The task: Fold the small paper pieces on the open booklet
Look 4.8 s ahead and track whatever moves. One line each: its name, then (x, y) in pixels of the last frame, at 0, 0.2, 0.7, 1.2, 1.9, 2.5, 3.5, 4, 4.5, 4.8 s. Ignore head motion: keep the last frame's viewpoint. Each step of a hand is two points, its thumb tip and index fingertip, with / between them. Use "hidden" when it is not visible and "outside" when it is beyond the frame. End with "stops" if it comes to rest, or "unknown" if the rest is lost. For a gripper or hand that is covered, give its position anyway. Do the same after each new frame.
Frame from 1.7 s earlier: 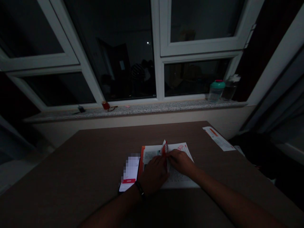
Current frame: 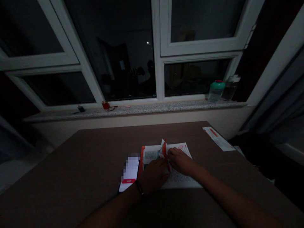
left hand: (168, 176)/(170, 165) (168, 177)/(170, 166) (169, 178)/(170, 165) (169, 179)/(171, 171) (169, 179)/(171, 171) (164, 174)/(168, 164) (166, 176)/(165, 160) (170, 180)/(169, 172) (171, 182)/(170, 177) (165, 174)/(169, 169)

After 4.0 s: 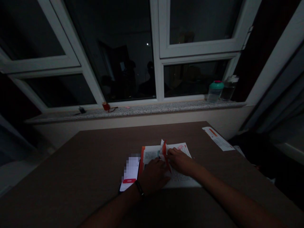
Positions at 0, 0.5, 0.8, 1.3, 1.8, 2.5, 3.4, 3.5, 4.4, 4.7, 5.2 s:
left hand: (170, 180)/(169, 172) (171, 182)/(170, 177) (165, 174)/(169, 169) (163, 172)/(166, 161) (164, 172)/(167, 161) (164, 172)/(166, 162) (162, 168)/(163, 165) (163, 168)/(164, 166) (168, 176)/(171, 166) (170, 178)/(171, 166) (171, 178)/(171, 166)
right hand: (171, 162)/(167, 161) (171, 162)/(167, 160) (170, 167)/(166, 160) (170, 171)/(165, 159) (170, 171)/(164, 159) (169, 170)/(164, 159) (168, 163)/(163, 157) (167, 164)/(164, 157) (170, 158)/(169, 159) stops

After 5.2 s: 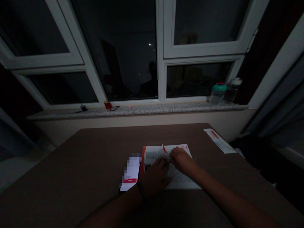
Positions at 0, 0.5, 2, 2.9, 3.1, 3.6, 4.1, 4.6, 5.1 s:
left hand: (171, 179)/(172, 167) (158, 163)/(158, 162) (156, 160)/(156, 161) (156, 164)/(160, 165) (156, 167)/(160, 167) (158, 166)/(163, 159) (159, 168)/(164, 162) (162, 161)/(162, 163) (163, 167)/(164, 161)
right hand: (171, 159)/(172, 159) (173, 159)/(173, 159) (171, 158)/(172, 159) (174, 163)/(172, 164) (174, 163)/(171, 163) (172, 163)/(166, 161) (172, 164)/(165, 161) (167, 160)/(167, 164) (167, 163)/(165, 161)

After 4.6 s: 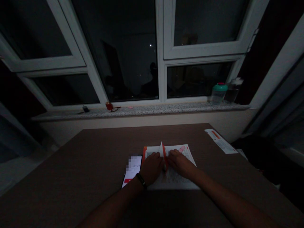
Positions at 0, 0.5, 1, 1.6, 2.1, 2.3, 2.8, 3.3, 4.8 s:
left hand: (163, 161)/(164, 164) (164, 167)/(165, 161) (167, 168)/(166, 161) (165, 170)/(166, 161) (164, 173)/(167, 160) (165, 175)/(167, 160) (165, 174)/(167, 160) (165, 172)/(167, 160) (166, 171)/(166, 158)
right hand: (168, 161)/(168, 164) (169, 163)/(166, 161) (169, 165)/(166, 161) (169, 165)/(165, 161) (169, 168)/(166, 162) (169, 167)/(166, 162) (170, 168)/(165, 162) (169, 170)/(164, 160) (169, 166)/(163, 158)

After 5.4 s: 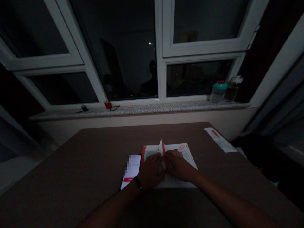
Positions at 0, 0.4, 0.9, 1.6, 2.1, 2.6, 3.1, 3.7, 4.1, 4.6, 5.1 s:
right hand: (169, 170)/(163, 156) (169, 169)/(163, 156) (168, 170)/(163, 156) (167, 172)/(163, 157) (168, 165)/(163, 157) (168, 166)/(163, 157) (168, 168)/(163, 157) (168, 162)/(163, 156) (170, 165)/(163, 157) (168, 161)/(163, 157) (169, 164)/(164, 157)

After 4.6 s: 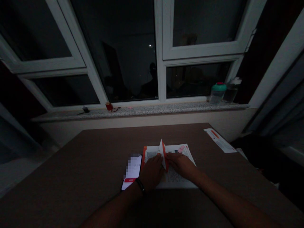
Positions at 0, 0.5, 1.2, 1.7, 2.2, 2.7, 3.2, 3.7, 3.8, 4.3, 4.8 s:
left hand: (162, 169)/(164, 158) (165, 171)/(165, 159) (161, 170)/(165, 159) (162, 171)/(165, 159) (165, 169)/(165, 159) (161, 162)/(165, 159) (167, 172)/(166, 159) (168, 177)/(166, 159) (167, 173)/(165, 159) (160, 161)/(163, 165) (165, 176)/(164, 164)
right hand: (169, 162)/(163, 158) (170, 165)/(165, 158) (169, 169)/(164, 158) (169, 174)/(164, 158) (169, 165)/(163, 159) (169, 163)/(162, 159) (170, 165)/(163, 159) (169, 165)/(163, 159) (169, 164)/(163, 159) (170, 160)/(166, 164) (169, 174)/(166, 164)

